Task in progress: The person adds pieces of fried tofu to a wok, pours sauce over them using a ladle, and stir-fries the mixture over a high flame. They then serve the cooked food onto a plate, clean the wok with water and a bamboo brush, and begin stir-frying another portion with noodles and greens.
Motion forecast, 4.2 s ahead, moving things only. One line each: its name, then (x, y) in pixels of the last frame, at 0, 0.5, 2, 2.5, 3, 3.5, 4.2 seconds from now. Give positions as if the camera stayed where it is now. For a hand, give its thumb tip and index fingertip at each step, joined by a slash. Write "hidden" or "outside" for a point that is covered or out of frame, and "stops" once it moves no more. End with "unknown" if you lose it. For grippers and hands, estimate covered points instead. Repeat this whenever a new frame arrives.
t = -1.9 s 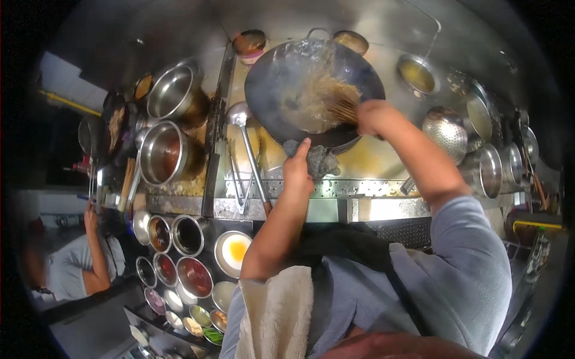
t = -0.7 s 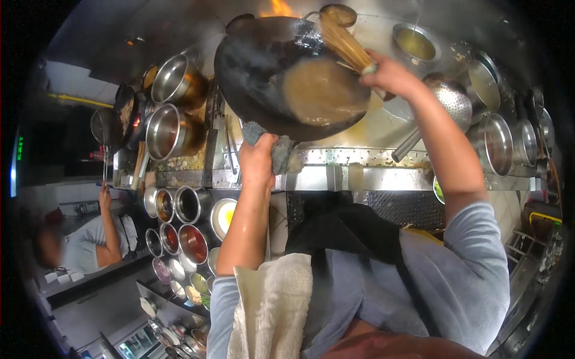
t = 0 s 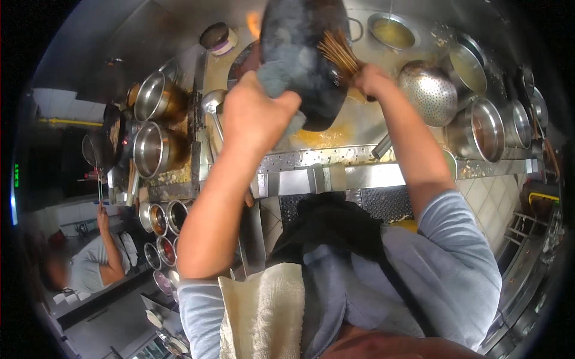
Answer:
black wok: (304, 58) (266, 79) hidden hidden hidden (262, 75) (262, 75)
bamboo wok brush: (345, 61) (362, 75) hidden hidden hidden hidden (353, 151)
grey cloth: (280, 88) (256, 148) hidden hidden hidden hidden (292, 180)
left hand: (286, 95)/(262, 87) (246, 137)/(251, 135) (341, 274)/(334, 269) (354, 289)/(350, 288) outside outside outside
right hand: (351, 82)/(355, 78) (356, 115)/(375, 89) (288, 228)/(287, 220) (296, 211)/(293, 204) (306, 209)/(303, 203) (316, 218)/(312, 214) (333, 207)/(334, 204)

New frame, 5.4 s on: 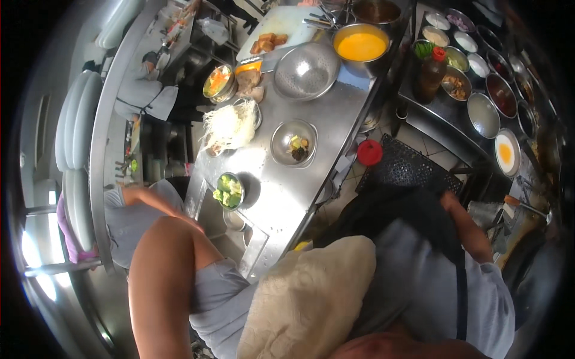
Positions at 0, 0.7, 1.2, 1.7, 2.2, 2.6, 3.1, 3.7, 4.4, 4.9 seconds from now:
steel ladle with wooden handle: (530, 208) (530, 208) (530, 208) (530, 208) (533, 209) (531, 200) (522, 315) (464, 358) outside outside
right hand: (440, 205)/(440, 203) (440, 219)/(443, 217) (440, 223)/(438, 217) (475, 244)/(475, 238) (471, 284)/(477, 294) (483, 266)/(487, 268) (510, 296)/(510, 298) (464, 358)/(464, 356) outside outside

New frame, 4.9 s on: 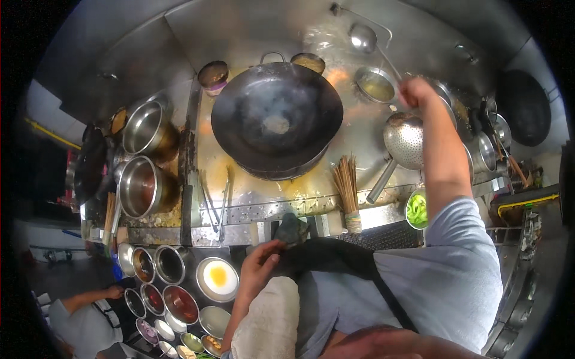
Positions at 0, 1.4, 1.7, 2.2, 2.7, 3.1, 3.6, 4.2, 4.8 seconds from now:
steel ladle with wooden handle: (386, 61) (385, 88) (401, 108) (402, 106) (400, 134) (370, 157) (397, 111) (407, 109) (386, 156)
left hand: (277, 257)/(278, 243) (265, 261)/(263, 250) (274, 261)/(272, 251) (284, 260)/(279, 252) (300, 180)/(297, 171) (298, 174)/(295, 172) (290, 227)/(288, 224) (283, 235)/(279, 230) (302, 172)/(298, 172)
right hand: (402, 85)/(404, 90) (401, 127)/(405, 124) (410, 129)/(413, 129) (418, 122)/(414, 122) (433, 182)/(420, 171) (373, 225)/(376, 219) (406, 138)/(407, 136) (426, 126)/(422, 125) (404, 219)/(400, 193)

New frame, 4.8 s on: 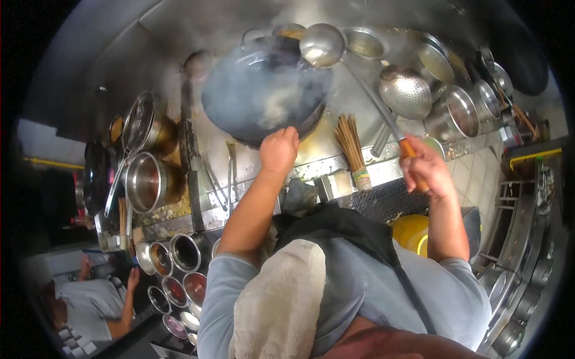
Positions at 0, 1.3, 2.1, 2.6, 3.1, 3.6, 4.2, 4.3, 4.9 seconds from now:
black wok: (267, 90) (260, 89) (246, 95) (251, 90) (249, 91) (244, 97) (247, 93) (244, 96) (248, 91)
bamboo wok brush: (353, 153) (341, 157) (265, 103) (270, 94) (276, 71) (292, 96) (289, 79) (287, 93) (293, 74)
steel ladle with wooden handle: (370, 97) (456, 120) hidden hidden hidden hidden hidden hidden hidden
right hand: (406, 162)/(398, 138) (353, 193)/(362, 167) (288, 97)/(274, 93) (290, 99)/(282, 93) (299, 81)/(296, 78) (313, 92)/(307, 92) (311, 88)/(307, 87) (312, 96)/(307, 95) (314, 88)/(314, 85)

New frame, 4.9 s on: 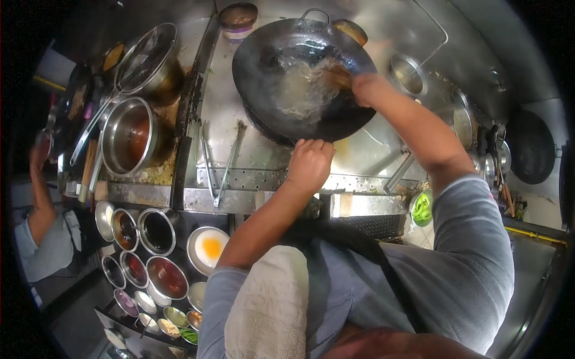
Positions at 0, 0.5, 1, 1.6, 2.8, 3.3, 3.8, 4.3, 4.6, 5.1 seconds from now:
black wok: (305, 80) (304, 82) (307, 80) (293, 85) (313, 81) stops
bamboo wok brush: (343, 78) (306, 76) (299, 76) (343, 88) (346, 70) (304, 88) (318, 76) (302, 76) (324, 113) (326, 72)
right hand: (361, 104)/(360, 100) (325, 95)/(323, 88) (320, 97)/(308, 78) (368, 94)/(366, 89) (357, 81)/(353, 77) (327, 110)/(304, 88) (342, 101)/(330, 87) (324, 98)/(320, 89) (352, 123)/(323, 106) (352, 93)/(338, 83)

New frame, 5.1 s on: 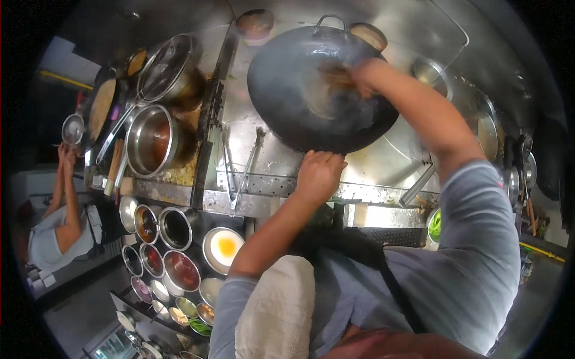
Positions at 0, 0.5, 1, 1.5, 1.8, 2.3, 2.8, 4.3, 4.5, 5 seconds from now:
black wok: (323, 90) (324, 94) (325, 103) (349, 150) (380, 155) (416, 145) (323, 103) (315, 86) (320, 87) (322, 86)
bamboo wok brush: (345, 78) (386, 129) (381, 202) (406, 108) (386, 103) (396, 115) (436, 23) (306, 112) (378, 66) (350, 103)
left hand: (344, 165)/(338, 166) (323, 177)/(316, 166) (321, 152)/(322, 152) (317, 203)/(313, 198) (335, 203)/(324, 198) (380, 187)/(361, 175) (296, 165)/(298, 163) (308, 153)/(310, 154) (311, 152)/(313, 153) (314, 153)/(313, 161)
right hand: (371, 101)/(358, 90) (393, 176)/(401, 137) (372, 240)/(383, 217) (408, 155)/(418, 124) (394, 126)/(395, 113) (401, 143)/(403, 123) (414, 37)/(443, 17) (332, 128)/(330, 111) (377, 106)/(370, 85) (356, 121)/(344, 95)

